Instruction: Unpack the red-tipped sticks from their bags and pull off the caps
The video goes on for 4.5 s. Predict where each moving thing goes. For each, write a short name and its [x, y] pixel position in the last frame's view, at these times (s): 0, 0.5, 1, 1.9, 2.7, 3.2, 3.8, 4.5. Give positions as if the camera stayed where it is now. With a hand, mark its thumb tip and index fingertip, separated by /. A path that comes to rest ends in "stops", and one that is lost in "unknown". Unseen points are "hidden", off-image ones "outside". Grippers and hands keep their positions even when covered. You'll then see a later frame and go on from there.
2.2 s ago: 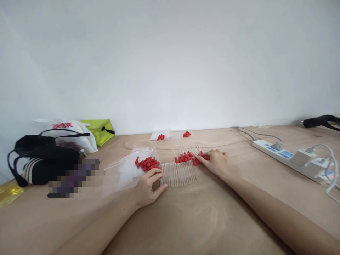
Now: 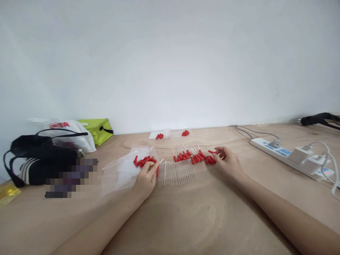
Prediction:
red cap: [212, 152] [212, 158] hidden hidden hidden hidden hidden hidden
clear stick: [159, 163] [162, 171] hidden hidden hidden hidden hidden hidden
red cap: hidden hidden [203, 154] [196, 177] [185, 187] [212, 151] [211, 159] hidden
clear stick: hidden hidden [197, 148] [182, 178] [176, 187] [163, 163] [165, 168] hidden
left hand: [155, 169]/[161, 161] [165, 180]/[166, 168] [167, 192]/[169, 172] [165, 179]/[170, 168] [175, 186]/[177, 190] [159, 169]/[165, 161] [170, 178]/[172, 166] [171, 183]/[172, 168]
right hand: [213, 155]/[213, 151] [204, 159]/[207, 159] [201, 149]/[205, 153] [194, 176]/[193, 174] [187, 188]/[187, 190] [214, 154]/[211, 148] [211, 156]/[213, 159] [203, 151]/[203, 154]

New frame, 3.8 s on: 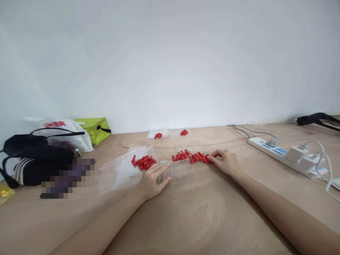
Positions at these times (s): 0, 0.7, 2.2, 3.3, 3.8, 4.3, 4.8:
red cap: hidden [203, 154] [182, 178] [211, 149] [207, 156] hidden hidden
clear stick: hidden hidden [173, 179] [164, 160] [166, 168] hidden hidden
left hand: [169, 177]/[171, 165] [169, 183]/[170, 167] [172, 178]/[174, 179] [157, 167]/[164, 159] [168, 174]/[172, 166] [169, 187]/[173, 170] [169, 184]/[172, 170]
right hand: [209, 156]/[211, 158] [202, 150]/[201, 153] [180, 181]/[179, 176] [212, 151]/[211, 147] [205, 155]/[207, 156] [210, 144]/[208, 148] [180, 151]/[186, 156]

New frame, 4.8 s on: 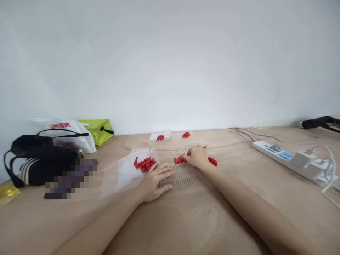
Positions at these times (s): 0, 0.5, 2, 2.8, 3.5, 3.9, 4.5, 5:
red cap: [188, 155] [187, 153] [186, 186] [206, 147] [209, 155] hidden hidden hidden
clear stick: hidden [177, 148] [177, 185] [164, 165] [168, 172] hidden hidden hidden
left hand: [171, 187]/[175, 173] [169, 179]/[171, 164] [173, 182]/[174, 186] [165, 169]/[169, 157] [173, 186]/[176, 169] [172, 186]/[175, 174] [172, 186]/[173, 175] [170, 181]/[171, 164]
right hand: [182, 154]/[189, 158] [188, 155]/[190, 157] [189, 187]/[189, 188] [206, 148]/[208, 149] [206, 150]/[210, 155] [197, 156]/[202, 159] [198, 157]/[202, 159] [197, 154]/[200, 159]

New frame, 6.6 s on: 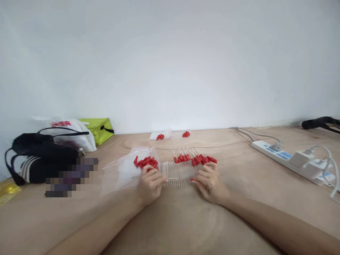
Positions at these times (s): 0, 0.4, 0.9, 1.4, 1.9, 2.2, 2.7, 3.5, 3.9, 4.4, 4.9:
red cap: [193, 180] [201, 158] [209, 152] [207, 158] hidden hidden hidden hidden hidden hidden hidden
clear stick: [168, 180] [166, 161] [168, 168] hidden hidden hidden hidden hidden hidden hidden hidden
red cap: hidden hidden hidden hidden [201, 158] [198, 157] [186, 174] [183, 182] [205, 172] [207, 158] [217, 154]
clear stick: hidden hidden hidden hidden hidden [193, 152] [176, 174] [175, 182] [160, 172] [171, 165] [171, 170]
left hand: [166, 178]/[167, 182] [159, 169]/[166, 162] [170, 172]/[176, 166] [176, 187]/[177, 173] [175, 185]/[175, 172] [175, 185]/[173, 169] [172, 176]/[176, 169] [173, 180]/[174, 183] [159, 173]/[161, 177] [166, 172]/[172, 167] [174, 175]/[177, 172]
right hand: [195, 180]/[195, 184] [205, 166]/[199, 158] [209, 153]/[210, 155] [206, 158]/[209, 159] [196, 159]/[200, 159] [199, 156]/[201, 160] [191, 173]/[190, 176] [186, 183]/[187, 184] [204, 175]/[202, 176] [207, 161]/[204, 156] [216, 154]/[218, 157]

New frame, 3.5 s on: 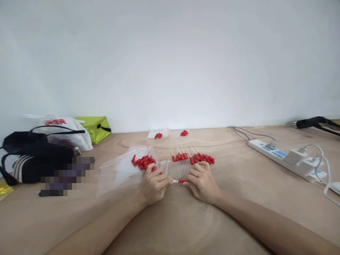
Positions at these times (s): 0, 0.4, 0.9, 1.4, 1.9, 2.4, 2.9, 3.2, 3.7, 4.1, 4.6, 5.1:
red cap: [181, 181] [203, 170] [204, 157] [214, 153] hidden hidden hidden hidden hidden hidden hidden hidden
clear stick: [173, 181] [158, 171] [169, 164] [169, 169] hidden hidden hidden hidden hidden hidden hidden hidden
red cap: hidden hidden hidden hidden hidden hidden hidden [196, 151] [188, 178] [185, 181] [184, 184] [206, 170]
clear stick: hidden hidden hidden hidden hidden hidden hidden [189, 143] [177, 179] [176, 181] [175, 183] [160, 172]
left hand: [171, 179]/[172, 182] [157, 173]/[159, 176] [164, 171]/[170, 166] [172, 174]/[175, 171] [174, 190]/[178, 173] [174, 184]/[175, 171] [168, 182]/[172, 171] [167, 180]/[169, 166] [175, 179]/[178, 176] [177, 180]/[176, 182] [175, 182]/[175, 184] [154, 175]/[159, 171]
right hand: [184, 182]/[184, 183] [202, 173]/[200, 175] [205, 160]/[201, 155] [214, 153]/[215, 156] [217, 150]/[216, 152] [193, 155]/[198, 156] [195, 155]/[198, 155] [195, 150]/[197, 153] [189, 179]/[188, 178] [185, 181]/[183, 179] [188, 184]/[185, 185] [210, 174]/[204, 169]

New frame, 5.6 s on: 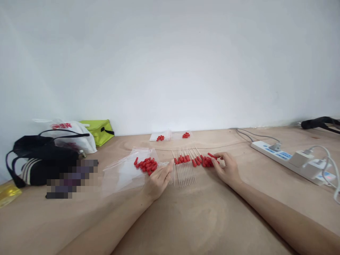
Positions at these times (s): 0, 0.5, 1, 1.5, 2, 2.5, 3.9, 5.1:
red cap: [211, 155] [221, 155] [220, 154] [219, 153] stops
clear stick: [171, 166] [172, 174] hidden hidden hidden hidden hidden hidden
red cap: hidden hidden hidden [203, 155] [204, 145] [190, 182] [204, 177] [220, 156]
clear stick: hidden hidden hidden [199, 150] [198, 132] [180, 183] [170, 177] [163, 172]
left hand: [169, 173]/[175, 163] [178, 183]/[179, 171] [177, 182]/[179, 172] [177, 182]/[177, 172] [176, 180]/[176, 167] [178, 182]/[182, 177] [162, 178]/[167, 178] [165, 178]/[165, 170]
right hand: [213, 160]/[213, 158] [223, 157]/[225, 158] [220, 155]/[221, 158] [202, 154]/[206, 156] [199, 143]/[199, 145] [188, 183]/[188, 183] [204, 180]/[202, 180] [219, 155]/[222, 157]

